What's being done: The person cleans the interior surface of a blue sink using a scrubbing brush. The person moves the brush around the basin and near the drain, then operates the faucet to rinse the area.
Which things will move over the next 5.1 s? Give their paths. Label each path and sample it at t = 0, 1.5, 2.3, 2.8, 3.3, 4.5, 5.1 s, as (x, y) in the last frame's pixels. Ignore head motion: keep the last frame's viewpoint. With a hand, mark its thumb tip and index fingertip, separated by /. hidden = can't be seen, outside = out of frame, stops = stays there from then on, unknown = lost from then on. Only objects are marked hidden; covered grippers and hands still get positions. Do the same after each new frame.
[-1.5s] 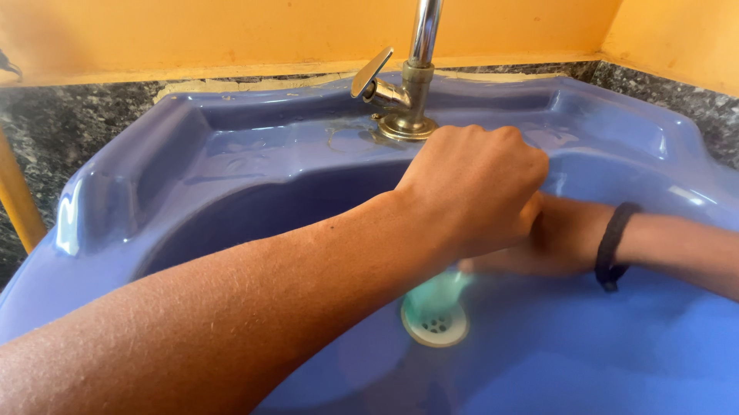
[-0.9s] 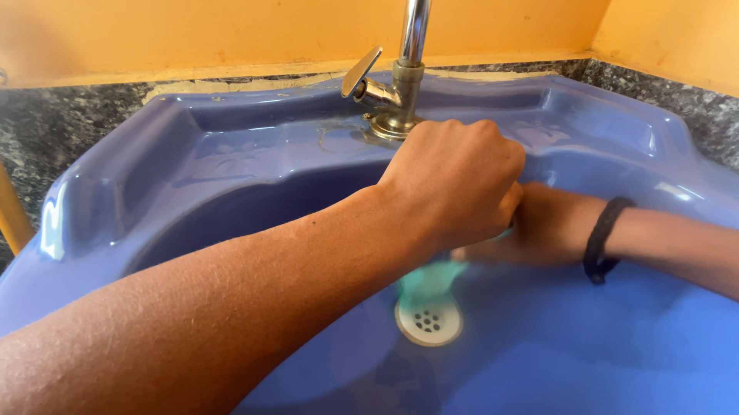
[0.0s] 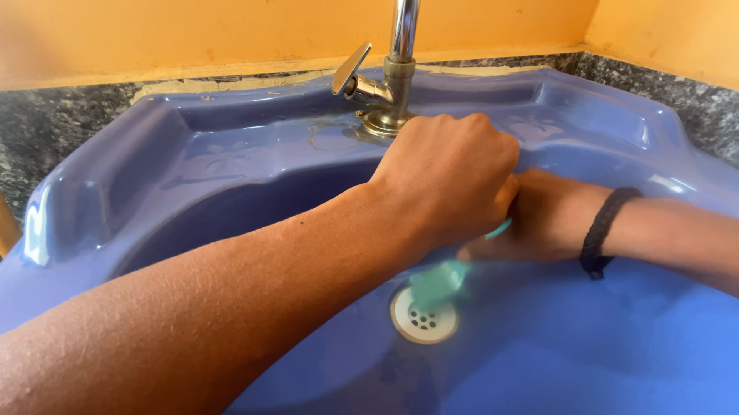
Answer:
teal scrubbing brush: (460, 265) (449, 284) (447, 280) (453, 273) (458, 268) (448, 280) (444, 291)
left hand: (501, 182)/(476, 187) (503, 188)/(484, 189) (512, 195)/(494, 198) (526, 195)/(500, 194) (526, 193)/(500, 193) (507, 181)/(489, 184) (509, 188)/(490, 195)
right hand: (462, 271)/(485, 252) (463, 277)/(505, 269) (454, 270)/(438, 252) (456, 273)/(443, 246) (477, 259)/(462, 236) (446, 267)/(436, 241) (454, 280)/(454, 261)

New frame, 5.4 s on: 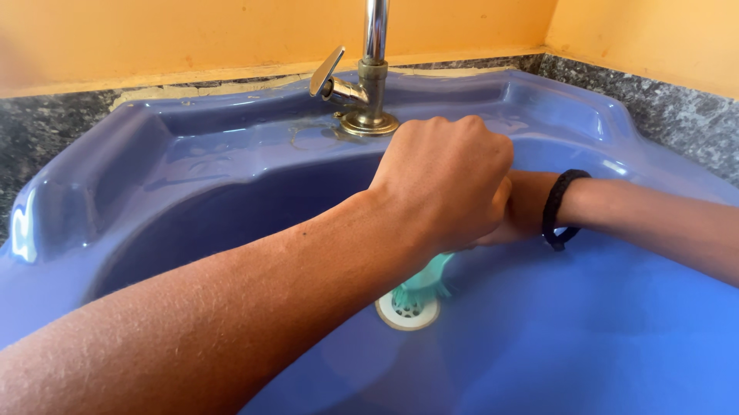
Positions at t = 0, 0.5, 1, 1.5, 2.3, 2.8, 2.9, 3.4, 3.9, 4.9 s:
teal scrubbing brush: (441, 261) (441, 261) (436, 264) (445, 264) (429, 270) (427, 267) (431, 263) stops
left hand: (489, 185)/(466, 189) (489, 184)/(466, 188) (488, 184)/(463, 188) (491, 182)/(466, 186) (483, 178)/(463, 189) (489, 165)/(462, 174) (488, 167)/(464, 174) (493, 163)/(465, 176) (497, 167)/(469, 178) (494, 161)/(469, 172)
right hand: (451, 251)/(442, 237) (442, 249)/(436, 240) (446, 258)/(465, 254) (447, 256)/(474, 259) (452, 279)/(448, 246) (450, 270)/(446, 235) (452, 269)/(441, 234) (458, 271)/(436, 259) (461, 277)/(439, 261) (455, 268)/(439, 250)

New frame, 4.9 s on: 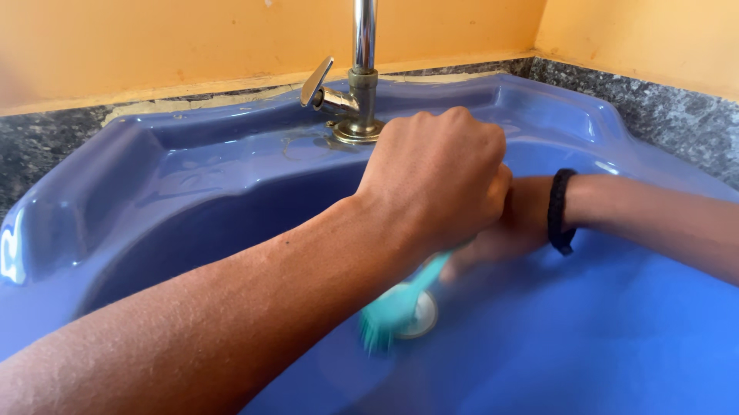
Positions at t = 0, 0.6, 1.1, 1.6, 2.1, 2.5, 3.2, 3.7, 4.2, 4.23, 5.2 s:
teal scrubbing brush: (431, 272) (420, 275) (428, 267) (428, 267) (432, 270) (440, 278) (455, 280) (449, 284) (433, 318) (434, 323) (441, 263)
left hand: (487, 169)/(462, 180) (491, 175)/(463, 189) (492, 176)/(462, 192) (487, 182)/(459, 194) (483, 185)/(454, 200) (484, 188)/(454, 200) (475, 181)/(448, 188) (455, 172)/(421, 187) (451, 175)/(416, 193) (452, 174)/(418, 192) (454, 186)/(423, 199)
right hand: (452, 276)/(436, 258) (455, 261)/(442, 237) (458, 267)/(453, 244) (455, 262)/(452, 247) (460, 273)/(445, 258) (463, 285)/(440, 272) (455, 268)/(451, 249) (453, 268)/(454, 260) (442, 298)/(438, 293) (443, 298)/(440, 294) (447, 260)/(462, 247)

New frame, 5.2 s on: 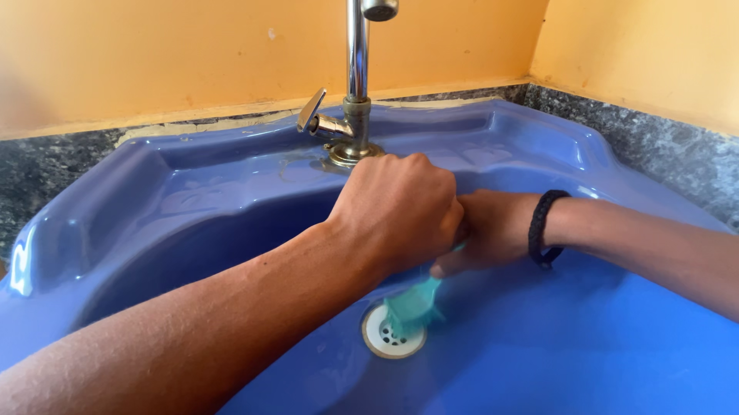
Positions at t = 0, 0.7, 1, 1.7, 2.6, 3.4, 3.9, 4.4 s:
teal scrubbing brush: (432, 284) (428, 293) (419, 299) (414, 329) (407, 285) (408, 269) (405, 247) (417, 269)
left hand: (440, 210)/(411, 221) (454, 208)/(430, 215) (455, 210)/(432, 218) (457, 214)/(433, 220) (452, 209)/(430, 212) (463, 168)/(432, 200) (431, 135)/(394, 175) (411, 135)/(385, 168)
right hand: (437, 281)/(453, 268) (431, 285)/(431, 267) (430, 292)/(430, 284) (421, 311)/(426, 300) (421, 282)/(403, 254) (412, 277)/(380, 226) (409, 263)/(431, 231) (427, 279)/(439, 254)

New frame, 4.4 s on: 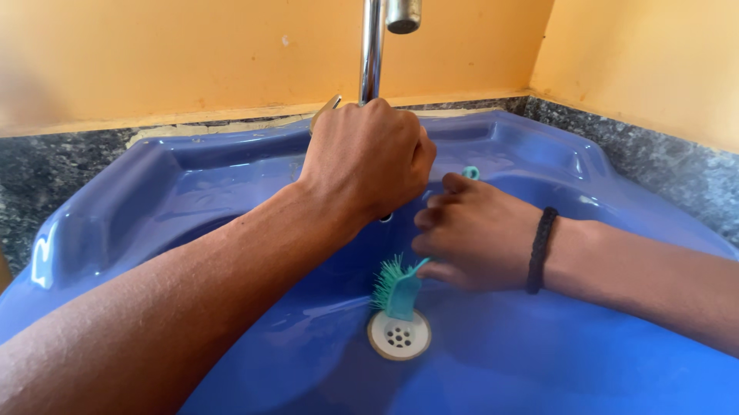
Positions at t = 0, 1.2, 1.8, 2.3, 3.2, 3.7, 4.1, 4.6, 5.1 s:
teal scrubbing brush: (417, 267) (400, 246) (406, 259) (394, 229) (490, 243) (461, 207) (466, 243) (471, 199) (460, 229)
left hand: (417, 136)/(390, 168) (403, 125)/(377, 150) (402, 131)/(376, 161) (403, 126)/(379, 149) (400, 132)/(372, 157) (416, 145)/(380, 162) (416, 147)/(380, 165) (414, 147)/(382, 164) (416, 155)/(385, 168)
right hand: (427, 277)/(439, 253) (408, 262)/(423, 237) (419, 273)/(430, 252) (403, 250)/(419, 222) (491, 250)/(500, 233) (465, 221)/(483, 204) (474, 246)/(487, 227) (470, 214)/(493, 203) (464, 246)/(482, 227)

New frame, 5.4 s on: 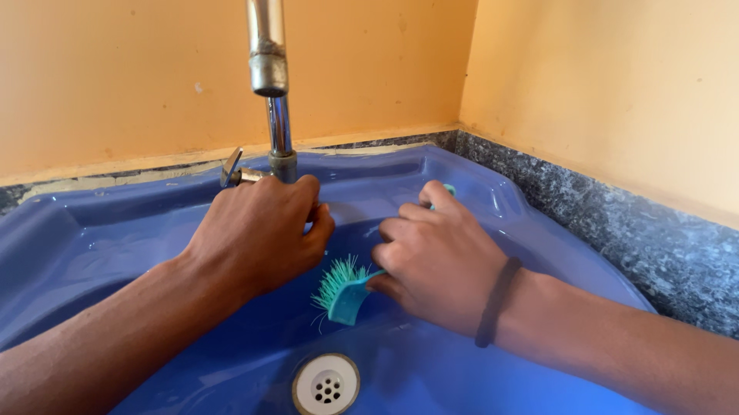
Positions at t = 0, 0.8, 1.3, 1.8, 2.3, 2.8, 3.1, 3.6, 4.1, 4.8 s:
teal scrubbing brush: (372, 277) (359, 256) (299, 299) (308, 293) (303, 298) (321, 274) (317, 274) (309, 287) (300, 281) (299, 313)
left hand: (323, 208)/(296, 219) (313, 187)/(288, 190) (295, 161)/(274, 165) (281, 180)/(272, 152) (271, 173)/(256, 177) (245, 161)/(235, 159) (249, 162)/(223, 186) (246, 187)/(220, 192) (236, 195)/(221, 197) (239, 196)/(226, 194)
right hand: (373, 291)/(397, 268) (358, 275)/(381, 257) (303, 312)/(329, 280) (313, 309)/(339, 279) (307, 315)/(333, 286) (320, 295)/(349, 264) (318, 297)/(344, 265) (307, 313)/(335, 282) (303, 301)/(329, 279) (302, 321)/(327, 301)

